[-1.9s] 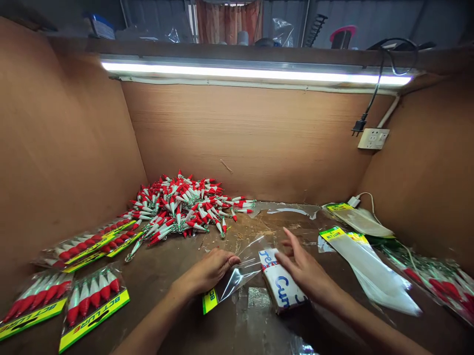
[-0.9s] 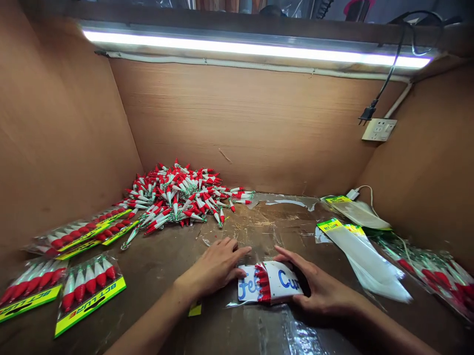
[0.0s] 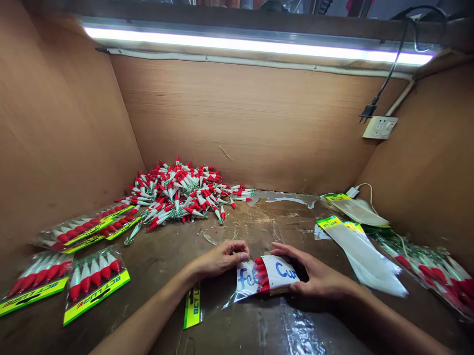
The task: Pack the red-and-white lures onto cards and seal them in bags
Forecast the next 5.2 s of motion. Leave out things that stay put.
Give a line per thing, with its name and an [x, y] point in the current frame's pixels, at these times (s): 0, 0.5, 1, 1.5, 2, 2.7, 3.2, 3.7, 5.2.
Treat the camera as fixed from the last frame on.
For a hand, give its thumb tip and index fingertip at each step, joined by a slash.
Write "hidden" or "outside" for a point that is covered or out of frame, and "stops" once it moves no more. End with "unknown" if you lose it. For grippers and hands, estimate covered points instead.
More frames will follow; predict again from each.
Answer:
white folded card sleeve with blue lettering: [268, 275] [260, 280] [257, 278] [222, 228] [222, 225] [332, 265] stops
clear bag with yellow-green header: [218, 294] [220, 280] [223, 280] [222, 251] [228, 259] [242, 261] [247, 252] [247, 257] [248, 289]
bunch of five red-and-white lures: [262, 275] [250, 284] [246, 279] hidden hidden [239, 259] [245, 244] [246, 250] [246, 280]
left hand: [252, 258]/[247, 264] [259, 262]/[257, 266] [251, 286]/[253, 247] [242, 248]/[239, 231] [245, 256]/[244, 228] [227, 231]/[238, 211] [244, 235]/[246, 236] [246, 239]/[247, 232] [240, 245]/[244, 253]
right hand: [295, 292]/[274, 247] [285, 297]/[264, 252] [281, 298]/[264, 275] [207, 247]/[203, 199] [207, 227]/[208, 206] [253, 248]/[253, 247] [251, 239]/[251, 243] [250, 245]/[254, 244] [242, 239]/[239, 242]

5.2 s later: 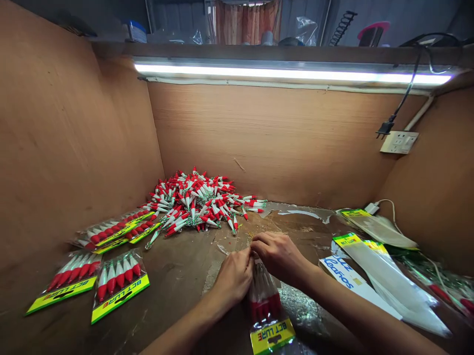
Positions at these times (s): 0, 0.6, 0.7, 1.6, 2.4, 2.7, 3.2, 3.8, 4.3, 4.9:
white folded card sleeve with blue lettering: [354, 284] [354, 284] [354, 284] [354, 284] [354, 284] [354, 284] [354, 284] [354, 284] [348, 276] [288, 300]
clear bag with yellow-green header: [265, 304] [270, 297] [271, 299] [267, 307] [272, 310] [270, 308] [268, 308] [266, 309] [225, 261] [131, 236]
bunch of five red-and-white lures: [263, 294] [268, 289] [269, 289] [266, 297] [270, 300] [269, 298] [268, 299] [265, 298] [225, 261] [125, 234]
left hand: [256, 256]/[260, 265] [258, 243]/[266, 242] [262, 244]/[269, 242] [268, 257]/[264, 262] [264, 263]/[262, 266] [262, 264]/[262, 266] [270, 285]/[274, 268] [258, 319]/[268, 270] [227, 283]/[235, 234] [280, 323]/[274, 253]
right hand: [258, 251]/[255, 253] [311, 223]/[303, 210] [293, 235]/[284, 225] [334, 216]/[332, 206] [275, 265]/[275, 268] [274, 266]/[272, 268] [278, 270]/[270, 269] [308, 300]/[287, 295] [338, 285]/[326, 253] [256, 215]/[255, 213]

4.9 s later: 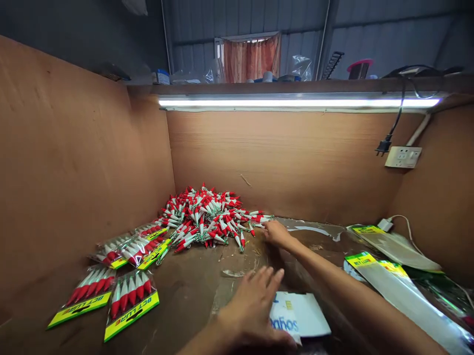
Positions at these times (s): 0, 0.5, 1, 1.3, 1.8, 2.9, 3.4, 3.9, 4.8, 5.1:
white folded card sleeve with blue lettering: [296, 316] [272, 274] [272, 276] [272, 276] [265, 273] [266, 267] [262, 265] [263, 264] [264, 270] [262, 271]
red-and-white lure: [261, 226] [278, 229] [299, 263] [295, 271] [274, 268] [270, 258] stops
red-and-white lure: hidden hidden hidden [264, 218] [264, 218] [276, 212] [271, 258] [271, 267] stops
red-and-white lure: hidden hidden hidden hidden hidden hidden hidden [257, 213] [282, 253] [271, 264]
left hand: [293, 351]/[284, 272] [259, 288]/[272, 274] [262, 298]/[267, 262] [264, 298]/[269, 262] [259, 296]/[264, 254] [254, 297]/[261, 253] [258, 288]/[260, 248] [255, 293]/[257, 248] [257, 296]/[261, 260] [257, 296]/[261, 258]
right hand: [264, 231]/[263, 229] [282, 233]/[281, 234] [303, 271]/[300, 279] [300, 275]/[300, 280] [274, 265]/[271, 267] [281, 212]/[280, 212] [272, 263]/[271, 264] [265, 218]/[263, 219] [285, 252]/[283, 251] [272, 265]/[272, 267]

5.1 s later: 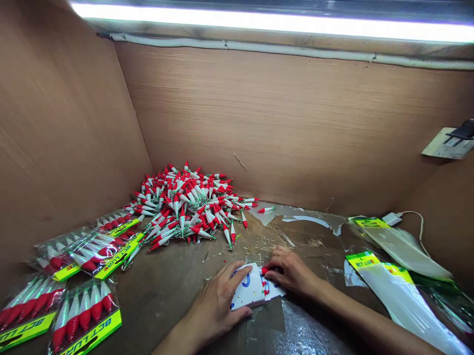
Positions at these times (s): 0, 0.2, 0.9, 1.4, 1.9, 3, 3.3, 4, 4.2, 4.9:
white folded card sleeve with blue lettering: [253, 287] [250, 287] [255, 287] [252, 288] [256, 287] [255, 290] [255, 290] [255, 290] [255, 290] [264, 291]
red-and-white lure: [264, 271] [263, 281] [268, 284] stops
red-and-white lure: [265, 210] [265, 210] [269, 233] [262, 276] [272, 281] stops
red-and-white lure: hidden hidden [243, 220] [243, 220] [245, 214] [269, 240] [253, 271] [270, 247] [285, 260] [280, 274]
red-and-white lure: hidden hidden hidden hidden hidden [250, 232] [229, 255] [231, 254] [219, 234] [219, 234]
left hand: [246, 313]/[253, 269] [244, 316]/[252, 266] [244, 313]/[251, 264] [245, 310]/[253, 262] [245, 315]/[252, 263] [237, 263]/[233, 244] [239, 269]/[238, 264] [235, 261]/[238, 255] [239, 275]/[235, 260] [248, 319]/[252, 264]
right hand: [266, 275]/[265, 273] [264, 285]/[261, 285] [275, 229]/[271, 226] [263, 278]/[260, 277] [249, 219]/[250, 217] [280, 243]/[281, 253] [265, 271]/[265, 282] [281, 251]/[279, 260] [295, 257]/[294, 262] [280, 269]/[282, 275]

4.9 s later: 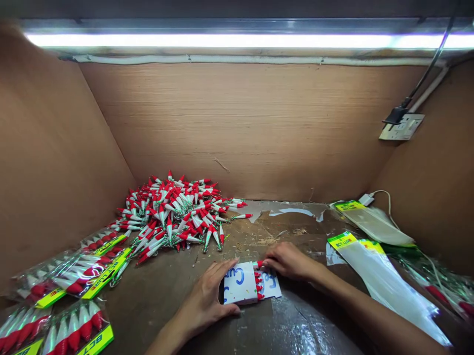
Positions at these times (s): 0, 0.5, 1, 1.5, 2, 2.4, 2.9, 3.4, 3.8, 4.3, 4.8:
white folded card sleeve with blue lettering: [250, 283] [249, 285] [254, 284] [262, 291] [261, 294] [259, 295] [270, 289] [282, 285] [272, 297] [263, 313] [259, 317]
clear bag with yellow-green header: hidden [391, 279] [391, 279] [380, 276] hidden outside [188, 309] [207, 330] [206, 352] outside outside
red-and-white lure: [259, 264] [258, 269] [265, 275] [265, 275] [265, 275] hidden hidden hidden hidden hidden hidden
left hand: [237, 312]/[238, 260] [240, 312]/[241, 266] [244, 315]/[243, 267] [246, 313]/[249, 270] [236, 286]/[241, 257] [229, 280]/[226, 274] [213, 260]/[221, 267] [222, 282]/[224, 286] [227, 296]/[235, 292] [244, 297]/[250, 280] [245, 292]/[246, 295]

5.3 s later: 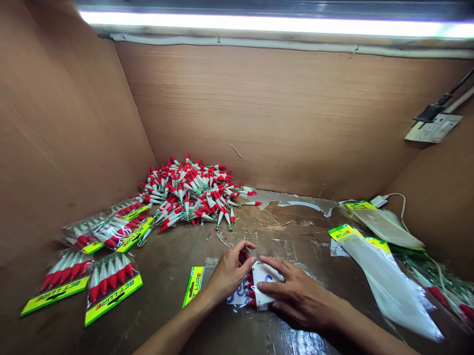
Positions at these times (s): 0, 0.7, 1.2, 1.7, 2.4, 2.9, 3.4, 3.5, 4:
white folded card sleeve with blue lettering: [257, 286] [265, 279] [253, 235] [265, 246] [291, 227] [295, 214] stops
clear bag with yellow-green header: [218, 287] [224, 273] [237, 258] [262, 276] [251, 274] [262, 271] [260, 278] [258, 278] [256, 282]
left hand: [254, 258]/[256, 251] [267, 297]/[272, 255] [258, 250]/[253, 200] [256, 254]/[269, 220] [241, 229]/[247, 213] [266, 254]/[264, 234] [268, 255]/[266, 242] [269, 257]/[266, 242] [267, 260]/[266, 238]
right hand: [279, 306]/[262, 289] [258, 298]/[255, 259] [301, 228]/[312, 190] [266, 243]/[260, 221] [279, 219]/[277, 211] [264, 226]/[267, 232] [267, 228]/[265, 221] [271, 227]/[266, 221] [273, 240]/[265, 240]

